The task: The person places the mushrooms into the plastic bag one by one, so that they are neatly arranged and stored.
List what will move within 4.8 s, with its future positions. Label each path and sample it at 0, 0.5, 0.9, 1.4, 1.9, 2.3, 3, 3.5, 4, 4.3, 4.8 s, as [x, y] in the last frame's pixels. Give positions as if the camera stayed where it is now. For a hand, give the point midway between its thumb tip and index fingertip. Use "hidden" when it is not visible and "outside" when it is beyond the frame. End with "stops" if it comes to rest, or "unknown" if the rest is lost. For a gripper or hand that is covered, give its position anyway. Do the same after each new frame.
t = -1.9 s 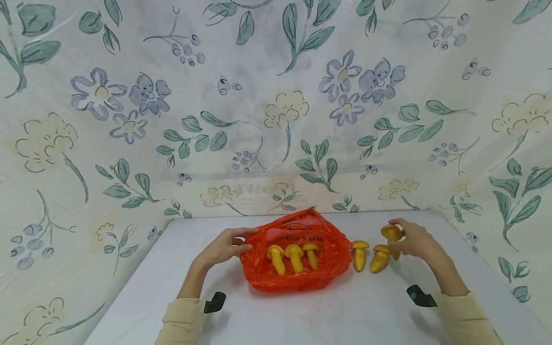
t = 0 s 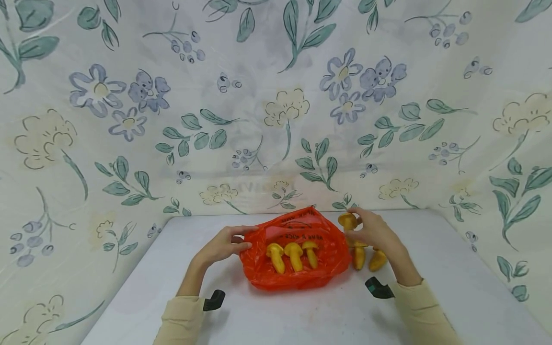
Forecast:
yellow mushroom: [348, 228] [340, 230] [335, 232] [328, 234] [322, 239] [319, 242] [320, 246] [322, 248] stops
right hand: [331, 222] [322, 224] [317, 225] [311, 228] [304, 233] [302, 236] [303, 240] [305, 242] [306, 246] stops

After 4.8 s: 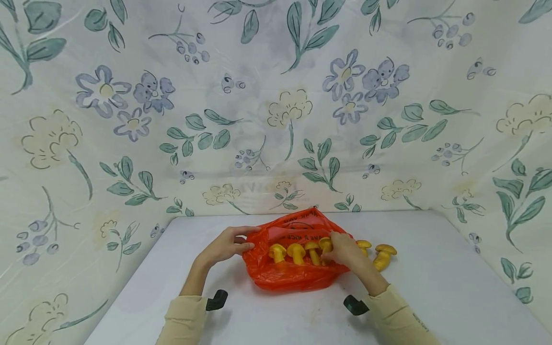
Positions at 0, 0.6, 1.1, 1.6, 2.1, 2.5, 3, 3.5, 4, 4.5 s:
right hand: [310, 248] [313, 238] [320, 230] [327, 230] [340, 235] [350, 236] [355, 238] [362, 239] [362, 244] [361, 249]

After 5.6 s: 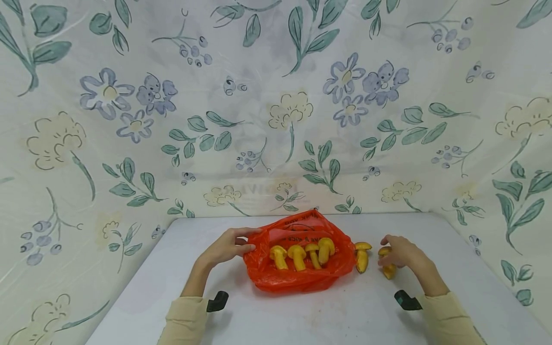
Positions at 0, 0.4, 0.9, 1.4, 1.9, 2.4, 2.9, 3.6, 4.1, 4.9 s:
yellow mushroom: [386, 263] [388, 263] [387, 263] [386, 262] [386, 257] [386, 251] [382, 248] [375, 245] [370, 243] [342, 238]
right hand: [365, 253] [367, 255] [366, 258] [365, 258] [364, 251] [364, 246] [360, 244] [353, 242] [348, 239] [321, 233]

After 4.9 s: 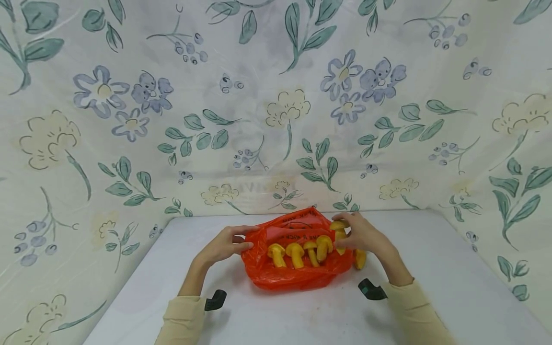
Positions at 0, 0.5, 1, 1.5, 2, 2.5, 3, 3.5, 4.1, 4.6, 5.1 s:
yellow mushroom: [340, 236] [327, 238] [321, 241] [314, 243] [305, 245] [295, 249] [287, 251] stops
right hand: [319, 231] [306, 233] [300, 235] [293, 238] [285, 241] [276, 244] [269, 249] [270, 251] [296, 231] [326, 231] [344, 237]

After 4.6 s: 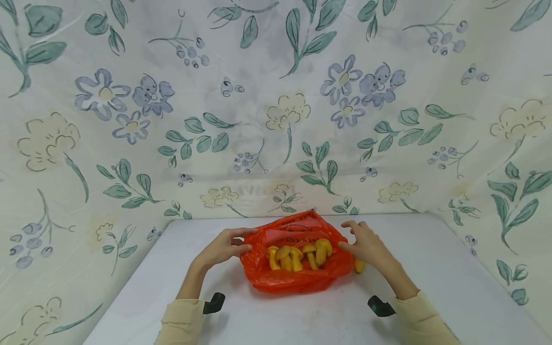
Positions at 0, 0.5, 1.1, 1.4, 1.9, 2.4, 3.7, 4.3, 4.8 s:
yellow mushroom: [360, 263] [360, 263] [360, 263] [360, 263] [360, 263] [361, 257] [368, 258] stops
right hand: [326, 234] [344, 240] [346, 246] stops

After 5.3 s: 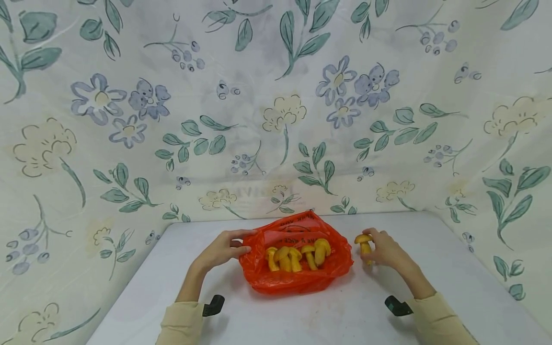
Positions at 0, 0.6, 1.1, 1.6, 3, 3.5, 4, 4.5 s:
yellow mushroom: [366, 248] [362, 241] [349, 237] [340, 234] [323, 243] [320, 244] [317, 246] [314, 249]
right hand: [347, 245] [344, 237] [331, 234] [322, 230] [305, 240] [303, 242] [299, 243] [296, 245]

